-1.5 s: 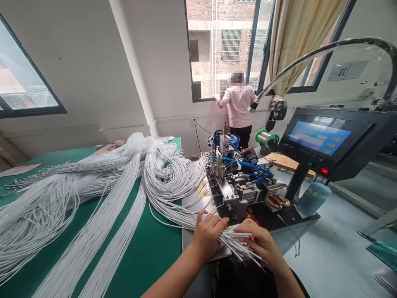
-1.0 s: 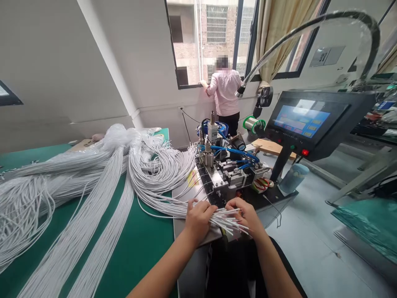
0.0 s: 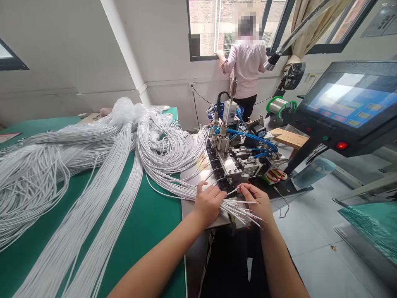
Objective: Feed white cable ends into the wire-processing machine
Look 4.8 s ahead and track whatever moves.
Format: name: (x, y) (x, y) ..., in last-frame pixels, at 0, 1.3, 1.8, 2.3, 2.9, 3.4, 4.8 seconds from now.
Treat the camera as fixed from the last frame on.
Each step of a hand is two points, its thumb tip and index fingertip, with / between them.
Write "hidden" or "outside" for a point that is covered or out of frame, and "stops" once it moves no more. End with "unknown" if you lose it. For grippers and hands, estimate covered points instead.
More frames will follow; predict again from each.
single white cable: (230, 193) (229, 190) (218, 182) hidden hidden hidden hidden
single white cable: hidden hidden (239, 198) (236, 193) (234, 196) (232, 190) hidden
left hand: (218, 196)/(224, 197) (219, 198)/(227, 191) (217, 198)/(231, 191) (227, 198)/(231, 193) (220, 201)/(228, 197) (218, 205)/(230, 191) (217, 204)/(225, 194)
right hand: (242, 187)/(238, 190) (240, 188)/(242, 195) (252, 199)/(250, 200) (248, 189)/(244, 191) (248, 190)/(244, 192) (240, 187)/(240, 191) (239, 188)/(241, 193)

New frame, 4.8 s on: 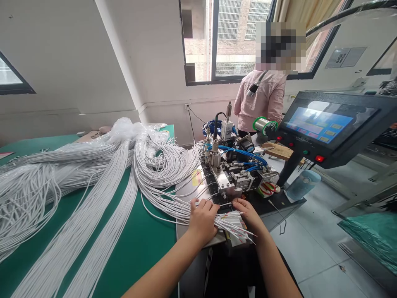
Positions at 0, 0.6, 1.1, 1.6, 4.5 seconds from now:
bundle of white cables: (164, 201) (160, 201) (158, 201) (158, 201) (175, 202)
left hand: (212, 220)/(219, 209) (211, 220)/(220, 210) (209, 222)/(220, 210) (211, 221)/(218, 214) (174, 185)/(171, 169)
right hand: (232, 202)/(236, 208) (273, 179)/(272, 180) (306, 146)/(311, 136) (288, 142)/(295, 135) (221, 221)/(216, 222)

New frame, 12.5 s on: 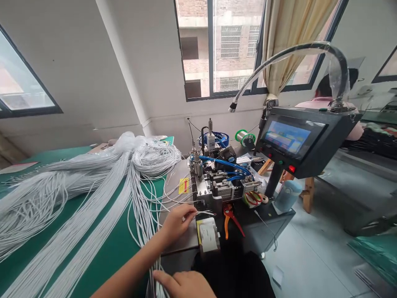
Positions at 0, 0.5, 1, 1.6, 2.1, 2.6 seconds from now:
left hand: (195, 213)/(197, 215) (192, 214)/(194, 216) (193, 217)/(197, 219) (192, 221)/(204, 212) (192, 220)/(209, 211) (186, 220)/(201, 213)
right hand: (162, 291)/(158, 275) (213, 211)/(214, 213) (210, 205)/(211, 211) (211, 208)/(213, 214) (211, 208)/(213, 214) (223, 215)/(222, 221)

